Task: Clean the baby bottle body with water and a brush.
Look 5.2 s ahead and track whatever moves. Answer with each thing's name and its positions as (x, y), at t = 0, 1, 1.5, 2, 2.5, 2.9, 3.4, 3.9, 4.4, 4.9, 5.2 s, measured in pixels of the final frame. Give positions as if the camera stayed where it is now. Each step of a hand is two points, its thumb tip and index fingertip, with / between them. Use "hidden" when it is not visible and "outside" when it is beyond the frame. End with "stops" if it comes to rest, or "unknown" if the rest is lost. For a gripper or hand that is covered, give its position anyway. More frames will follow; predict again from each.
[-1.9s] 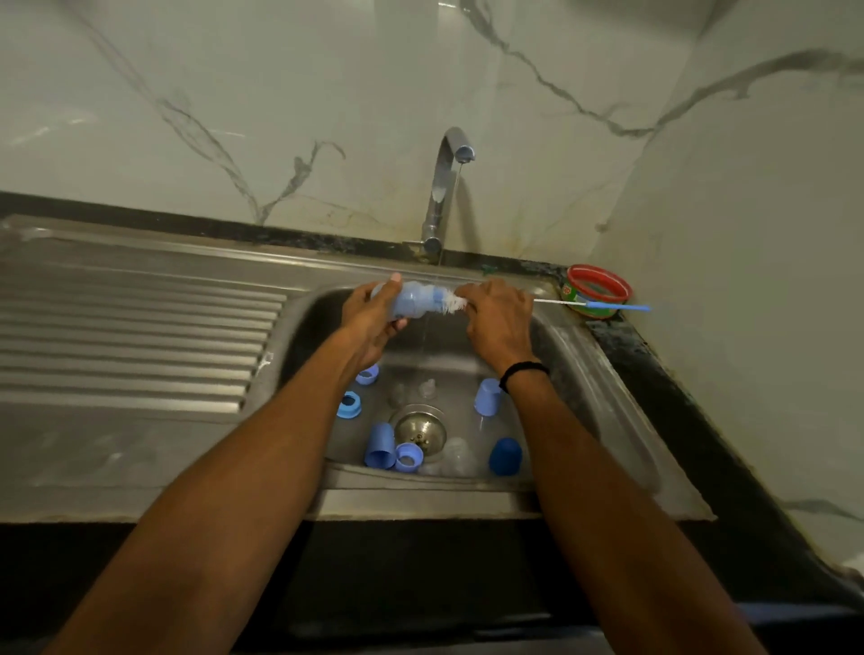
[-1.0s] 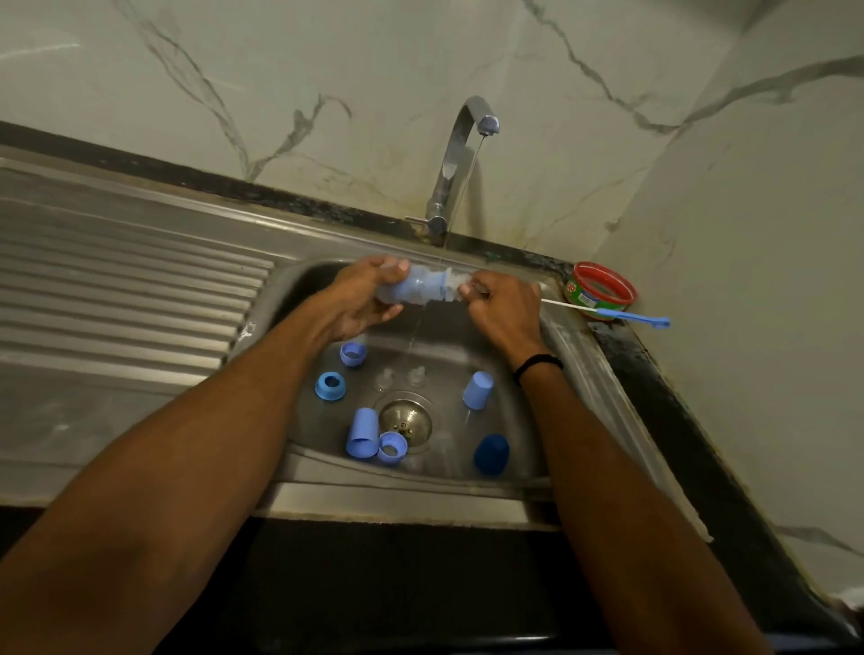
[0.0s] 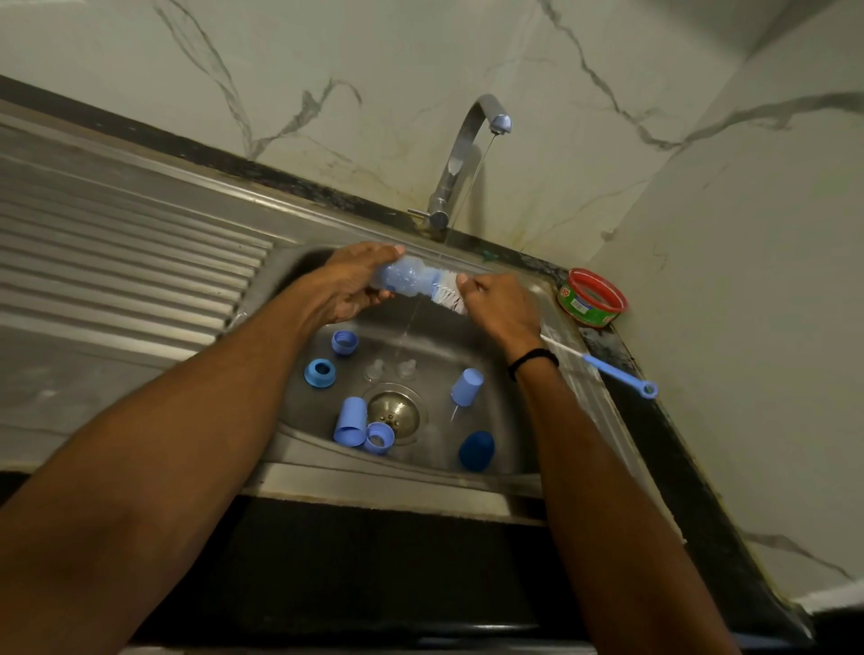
blue and white bottle brush: (448, 290) (436, 292) (435, 295) (440, 294) (440, 286) (441, 278) (445, 291) (452, 287) (480, 264) (426, 260) (438, 260)
left hand: (399, 252)/(391, 256) (395, 260)/(388, 269) (383, 255)/(378, 264) (385, 256)/(382, 269) (379, 250)/(381, 264) (378, 246)/(381, 263) (388, 254)/(390, 264) (376, 250)/(376, 262) (376, 246)/(366, 258) (406, 259)/(397, 266) (416, 265)/(411, 266)
right hand: (458, 282)/(459, 298) (451, 301)/(446, 290) (448, 300)/(450, 308) (452, 301)/(448, 294) (460, 285)/(456, 277) (465, 289)/(459, 278) (463, 293)/(456, 283) (487, 293)/(483, 288) (512, 283)/(506, 280) (454, 291)/(450, 275) (463, 290)/(458, 275)

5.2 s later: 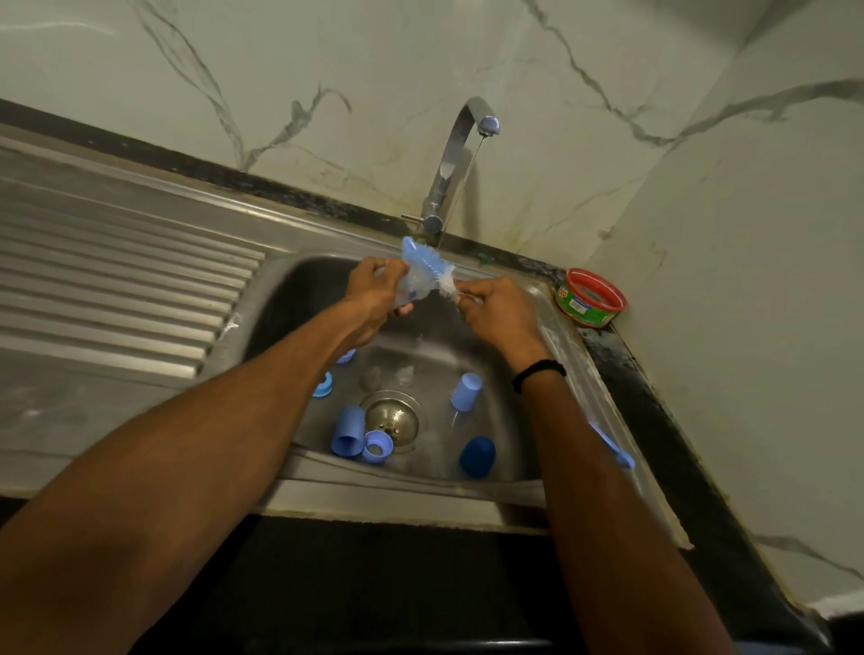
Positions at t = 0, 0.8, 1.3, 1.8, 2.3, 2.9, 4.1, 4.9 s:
blue and white bottle brush: (432, 266) (442, 265) (451, 258) (440, 263) (437, 268) (456, 260) (424, 274) (437, 277)
left hand: (410, 271)/(406, 273) (418, 283)/(409, 260) (430, 280)/(418, 273) (421, 296)/(417, 264) (421, 302)/(424, 266) (400, 269)/(395, 267) (406, 286)/(409, 276) (412, 298)/(416, 277)
right hand: (459, 295)/(453, 280) (463, 293)/(454, 298) (469, 289)/(460, 299) (460, 293)/(452, 289) (459, 296)/(454, 289) (474, 287)/(466, 292) (438, 307)/(445, 293) (442, 308)/(456, 294)

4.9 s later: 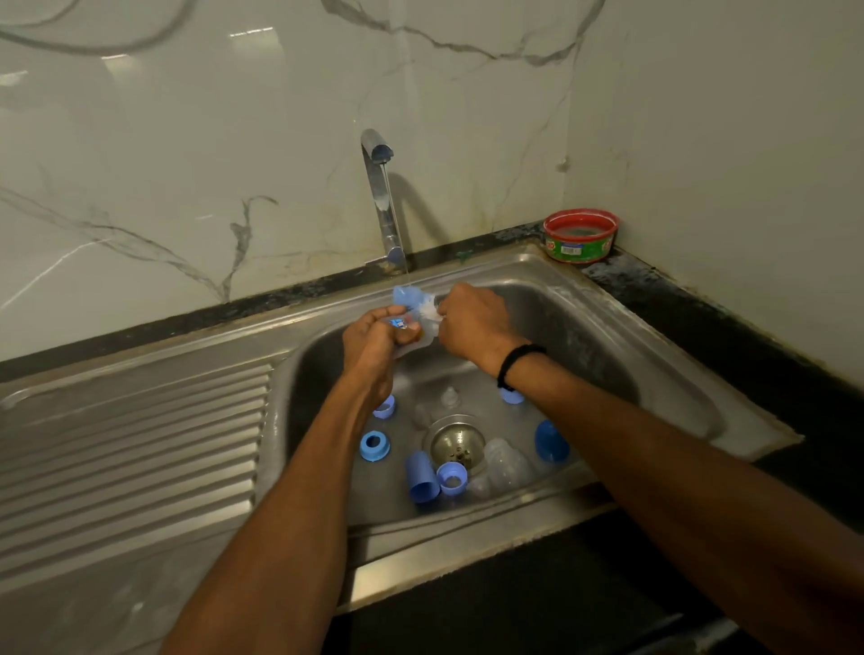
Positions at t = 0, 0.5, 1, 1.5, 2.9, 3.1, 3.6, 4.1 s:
clear baby bottle: (412, 331) (413, 335) (395, 348) (400, 337) (398, 330) (398, 328) (396, 332) (389, 323)
left hand: (410, 333)/(403, 312) (403, 334)/(401, 315) (390, 337)/(393, 331) (398, 337)/(383, 314) (410, 337)/(392, 314) (396, 329)/(381, 311) (402, 321)/(402, 317) (393, 304)/(385, 308)
right hand: (437, 329)/(445, 308) (440, 330)/(444, 310) (472, 309)/(467, 312) (433, 334)/(436, 321) (434, 333)/(444, 314) (435, 327)/(441, 313) stops

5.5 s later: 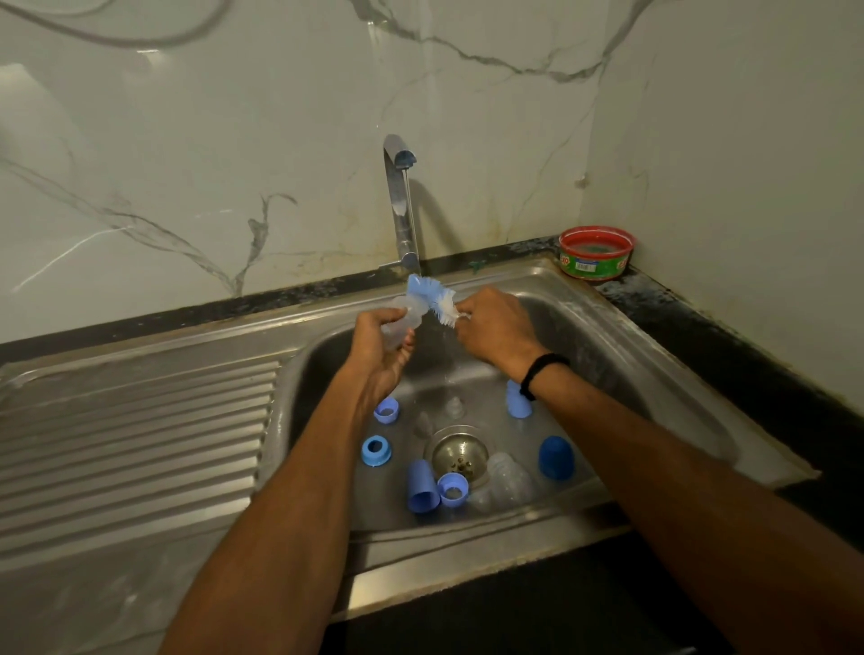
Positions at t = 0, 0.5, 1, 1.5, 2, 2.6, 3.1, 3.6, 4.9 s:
clear baby bottle: (402, 321) (420, 317) (417, 317) (404, 323) (399, 316) (407, 315) (412, 315) (408, 324) (413, 323)
blue and white bottle brush: (435, 297) (427, 292) (426, 290) (418, 306) (415, 297) (428, 297) (421, 290) (414, 303) (404, 292)
left hand: (403, 314)/(398, 315) (405, 301)/(401, 313) (393, 303)/(399, 310) (387, 313)/(396, 319) (385, 305)/(400, 313) (405, 304)/(394, 302) (394, 299)/(407, 312) (386, 307)/(404, 325) (394, 306)/(424, 309)
right hand: (459, 321)/(458, 319) (448, 321)/(449, 315) (445, 318)/(447, 309) (444, 327)/(444, 319) (441, 322)/(443, 312) (451, 324)/(450, 313) (450, 314)/(448, 309) (445, 321)/(440, 319) (428, 324)/(430, 330)

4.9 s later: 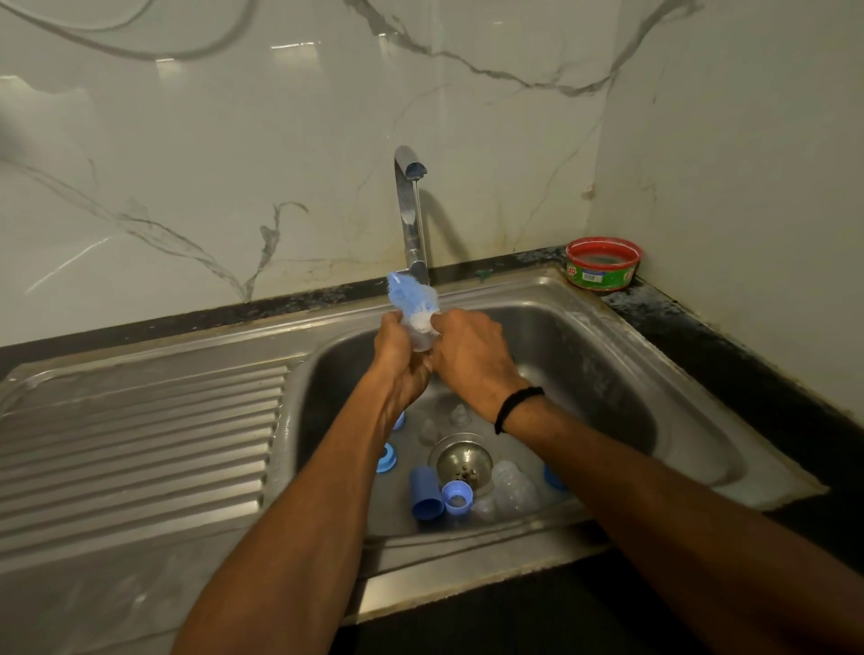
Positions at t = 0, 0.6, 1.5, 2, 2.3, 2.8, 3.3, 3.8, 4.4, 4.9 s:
blue and white bottle brush: (413, 300) (426, 291) (411, 296) (426, 288) (407, 294) (418, 290) (405, 309) (415, 299) (409, 302) (421, 295)
left hand: (402, 313)/(432, 317) (424, 300)/(435, 315) (398, 315)/(425, 318) (422, 293)/(436, 311) (395, 295)/(419, 311) (381, 312)/(422, 330) (393, 314)/(417, 321) (411, 303)/(420, 310) (391, 304)/(413, 314) (404, 296)/(421, 306)
right hand: (436, 332)/(437, 337) (447, 321)/(447, 312) (433, 323)/(439, 321) (445, 322)/(442, 316) (433, 321)/(434, 310) (439, 324)/(436, 312) (429, 335)/(429, 334) (444, 328)/(439, 321) stops

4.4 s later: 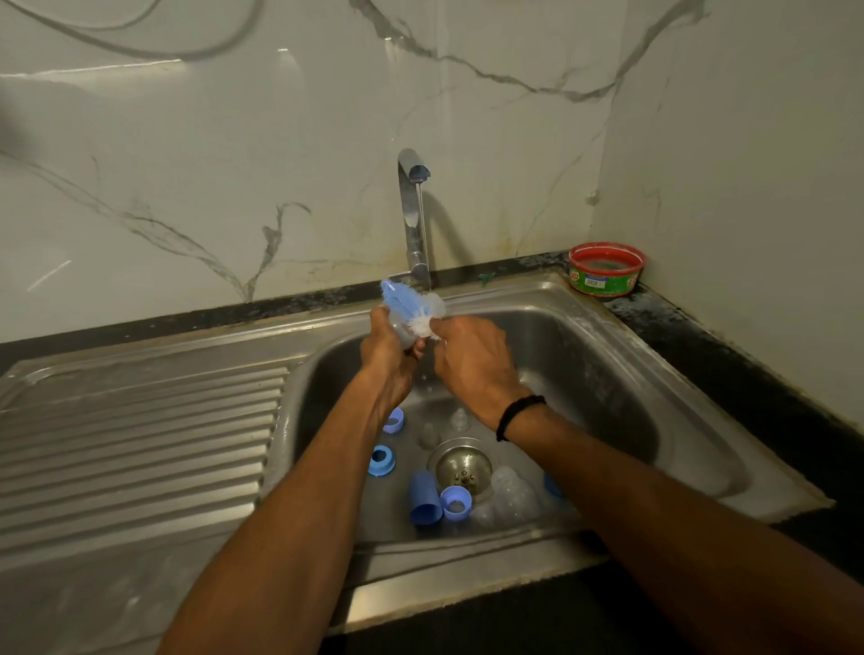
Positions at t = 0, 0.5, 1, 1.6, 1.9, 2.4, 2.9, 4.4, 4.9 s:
clear baby bottle: (413, 324) (416, 322) (410, 326) (403, 324) (401, 322) (395, 334) (375, 325) (400, 340) (435, 325)
blue and white bottle brush: (409, 307) (421, 300) (425, 304) (416, 297) (425, 296) (414, 305) (442, 299) (507, 288) (504, 291)
left hand: (391, 308)/(413, 319) (404, 300)/(421, 310) (393, 311)/(415, 319) (383, 300)/(409, 321) (381, 306)/(402, 321) (377, 324)/(400, 337) (342, 317)/(366, 331) (386, 317)/(394, 344) (451, 343)/(429, 330)
right hand: (439, 333)/(439, 326) (444, 328)/(443, 323) (446, 337)/(445, 332) (441, 335)/(438, 322) (441, 336)/(437, 326) (448, 328)/(446, 315) (499, 303)/(483, 286) (562, 297)/(561, 293) (556, 301)/(551, 294)

